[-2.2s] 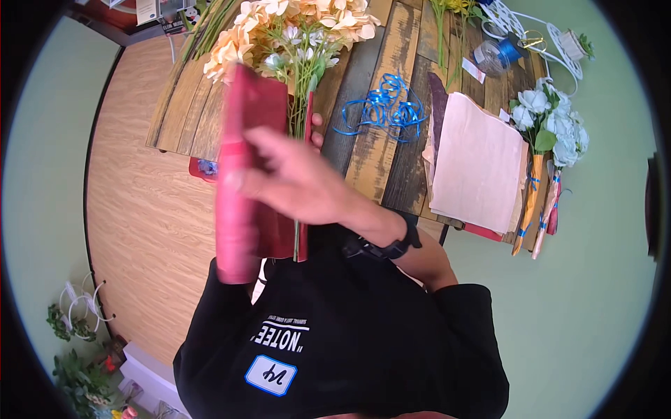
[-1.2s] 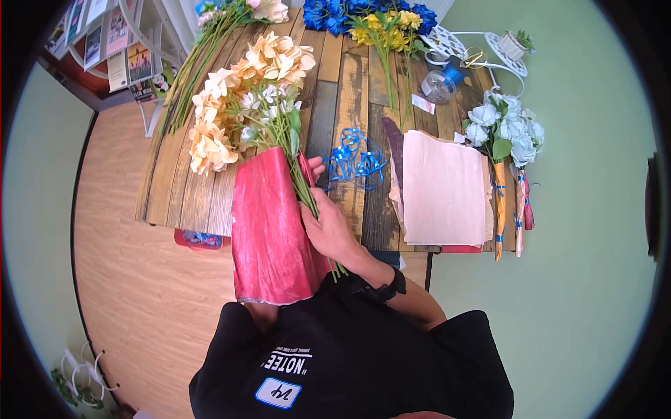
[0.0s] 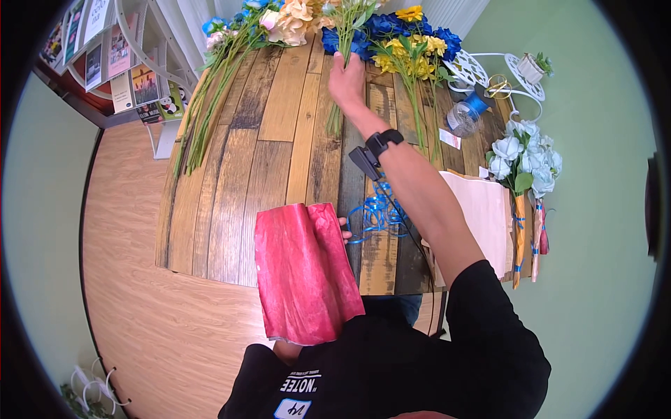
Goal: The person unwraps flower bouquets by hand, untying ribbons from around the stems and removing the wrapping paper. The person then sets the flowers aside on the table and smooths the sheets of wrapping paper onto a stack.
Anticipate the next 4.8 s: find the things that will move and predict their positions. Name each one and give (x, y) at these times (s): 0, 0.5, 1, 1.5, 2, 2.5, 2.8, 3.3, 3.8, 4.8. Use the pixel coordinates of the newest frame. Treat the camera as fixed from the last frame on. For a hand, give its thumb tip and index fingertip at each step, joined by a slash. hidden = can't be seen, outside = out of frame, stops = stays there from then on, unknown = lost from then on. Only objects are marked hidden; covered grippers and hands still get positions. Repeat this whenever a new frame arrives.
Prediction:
red wrapping paper sheet: (306, 274) (308, 273) (308, 270) (307, 262) (337, 279) (405, 288) (444, 304) (463, 293) (482, 240) (467, 228)
peach and white flower bunch: (341, 31) (334, 47) (338, 41) stops
left hand: (236, 181)/(249, 163) (218, 185)/(225, 166) (208, 216)/(208, 197) (205, 283)/(196, 265) (219, 291)/(205, 272) (260, 296)/(240, 275) (418, 316)/(426, 304) (450, 250)/(453, 242) (477, 227)/(474, 228) (452, 227)/(439, 227)
right hand: (336, 53)/(340, 59) (329, 72)/(329, 86) (325, 77)/(332, 89) (343, 67)/(353, 75) (388, 285)/(393, 278) (494, 292)/(480, 289) (508, 289)/(508, 269) (518, 302)/(515, 283) (528, 240)/(522, 247) (505, 241)/(505, 248)

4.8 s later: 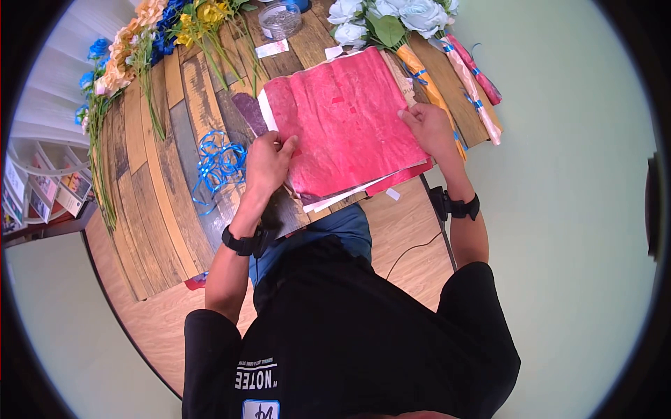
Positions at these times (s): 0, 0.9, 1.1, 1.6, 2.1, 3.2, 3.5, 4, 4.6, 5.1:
pale blue bouquet in orange paper: (407, 57) (406, 55) (407, 50) (405, 17) (287, 79) (165, 228) (172, 217) (170, 216) (161, 209) (163, 206)
blue ribbon: (417, 76) (418, 75) (418, 68) (416, 39) (305, 115) (177, 245) (180, 244) (177, 240) (164, 236) (167, 238)
blue ribbon: hidden hidden hidden (448, 123) (362, 209) (225, 299) (225, 300) (222, 294) (211, 294) (213, 291)
left hand: (295, 138)/(285, 146) (323, 161)/(312, 135) (329, 173)/(320, 148) (327, 174)/(319, 149) (289, 167)/(290, 142) (180, 252)/(186, 251) (188, 250)/(184, 248) (186, 246)/(180, 242) (174, 245)/(174, 233) (179, 241)/(169, 236)
right hand: (399, 112)/(412, 120) (423, 95)/(438, 87) (421, 84)/(431, 82) (420, 53)/(416, 58) (311, 135)/(303, 141) (171, 252)/(174, 244) (161, 251)/(172, 240) (156, 234)/(165, 233) (135, 222)/(146, 223) (155, 249)/(150, 233)

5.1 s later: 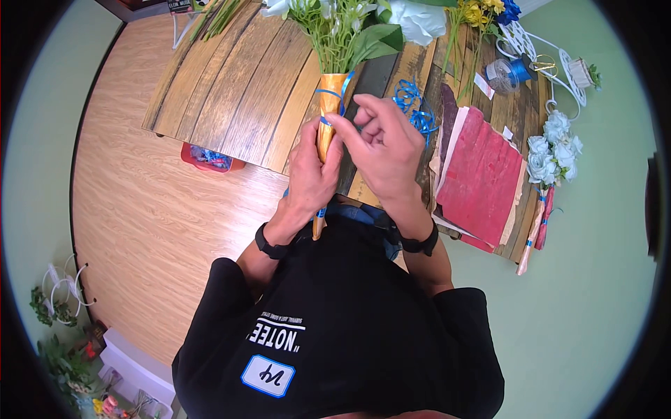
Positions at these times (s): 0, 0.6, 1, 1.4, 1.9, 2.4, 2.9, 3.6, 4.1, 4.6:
pale blue bouquet in orange paper: (333, 86) (336, 86) (342, 84) (366, 90) (369, 87) (369, 82) (374, 82) (385, 79) (369, 68) (369, 65)
blue ribbon: (327, 120) (338, 121) (338, 123) (358, 128) (364, 129) (366, 123) (361, 122) (370, 120) (367, 110) (365, 120)
blue ribbon: (320, 213) (325, 216) (329, 220) (337, 224) (343, 221) (344, 217) (339, 219) (369, 196) stops
left hand: (339, 138)/(326, 119) (343, 139)/(335, 124) (345, 136)/(349, 125) (361, 145)/(366, 159) (372, 148)/(370, 140) (369, 144)/(370, 130) (367, 143)/(379, 141) (382, 142)/(374, 122) (378, 139)/(373, 121) (379, 136)/(373, 122)
right hand: (333, 122)/(356, 106) (393, 101)/(390, 110) (460, 100)/(445, 92) (369, 139)/(376, 120) (411, 136)/(410, 125) (397, 138)/(397, 128) (450, 98)/(440, 93) (375, 134)/(393, 120) (420, 116)/(409, 112) (368, 141)/(396, 119)

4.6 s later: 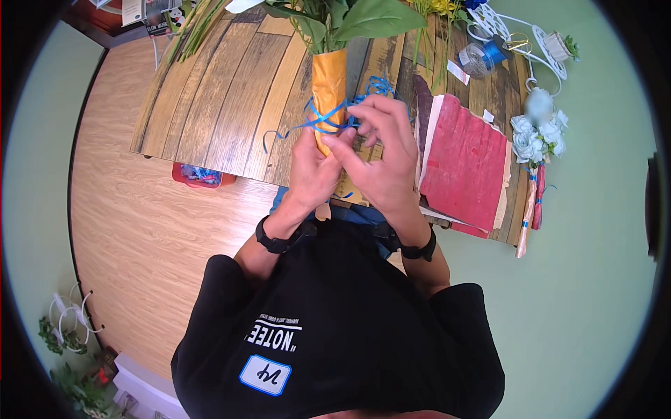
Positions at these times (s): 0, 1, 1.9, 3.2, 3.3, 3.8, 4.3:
pale blue bouquet in orange paper: (329, 66) (325, 67) (255, 64) (236, 63) (237, 64) (267, 84) (261, 86)
blue ribbon: (329, 118) (324, 99) (415, 63) (358, 131) (390, 177) stops
blue ribbon: (345, 196) (311, 199) (278, 181) (288, 182) (290, 189) (316, 205) (318, 205)
left hand: (348, 133)/(340, 120) (341, 128)/(330, 108) (284, 110)/(275, 100) (250, 100)/(269, 84) (245, 103)/(271, 90) (300, 115)/(298, 128) (301, 123)/(294, 136)
right hand: (332, 138)/(355, 112) (382, 103)/(372, 107) (563, 90)/(551, 78) (371, 124)/(373, 113) (341, 161)/(338, 151) (318, 198)/(321, 199) (398, 204)/(422, 180)

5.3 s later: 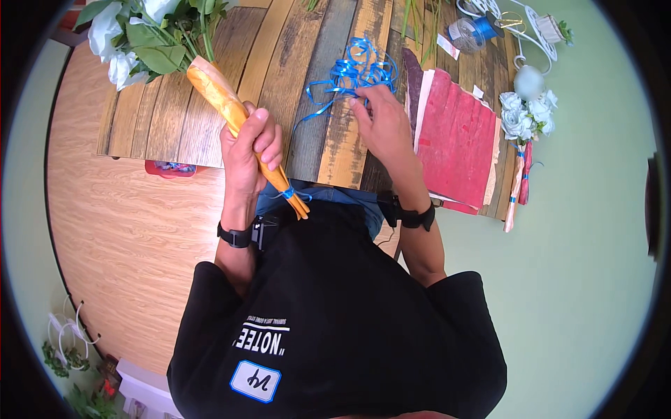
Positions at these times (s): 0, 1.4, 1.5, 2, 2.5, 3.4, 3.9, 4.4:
pale blue bouquet in orange paper: (208, 78) (272, 56) (283, 55) (300, 58) (292, 56) (298, 54) (301, 53) (303, 54)
blue ribbon: (351, 92) (376, 114) stops
blue ribbon: (288, 193) (328, 204) (330, 203) (334, 208) (334, 204) (343, 198) stops
left hand: (260, 109)/(256, 121) (316, 102)/(317, 117) (325, 104)/(322, 121) (337, 110)/(327, 131) (326, 104)/(322, 121) (329, 92)/(321, 119) (329, 89)/(320, 114) (334, 89)/(324, 115)
right hand: (354, 102)/(360, 92) (328, 195)/(325, 190) (329, 194)/(328, 192) (363, 179)/(357, 182) (433, 151)/(418, 146) (352, 197)/(353, 195) (346, 201)/(350, 188) (357, 195)/(358, 190)

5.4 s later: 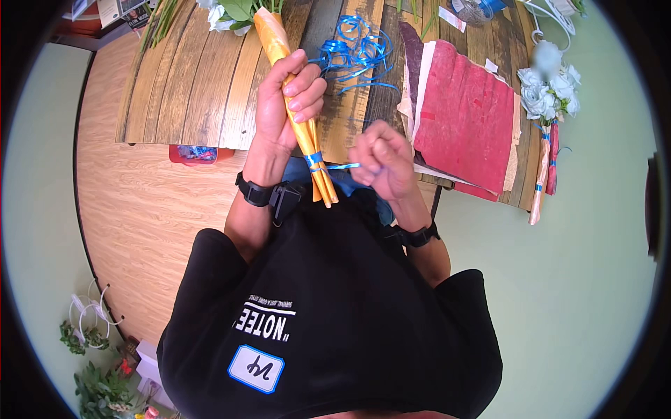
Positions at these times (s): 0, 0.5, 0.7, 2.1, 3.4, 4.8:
pale blue bouquet in orange paper: (269, 27) (267, 20) (266, 18) (189, 18) (178, 42) (365, 56)
blue ribbon: (318, 162) (317, 157) (317, 155) (358, 146) outside hidden
left hand: (293, 53)/(288, 75) (295, 45)/(286, 72) (297, 46)/(291, 70) (221, 17)/(221, 42) (225, 53)/(224, 67) (356, 130)/(346, 147)
right hand: (384, 139)/(369, 142) (356, 155)/(362, 127) (331, 169)/(335, 139) (404, 157)/(400, 158) outside/(363, 2) (368, 69)/(336, 64)

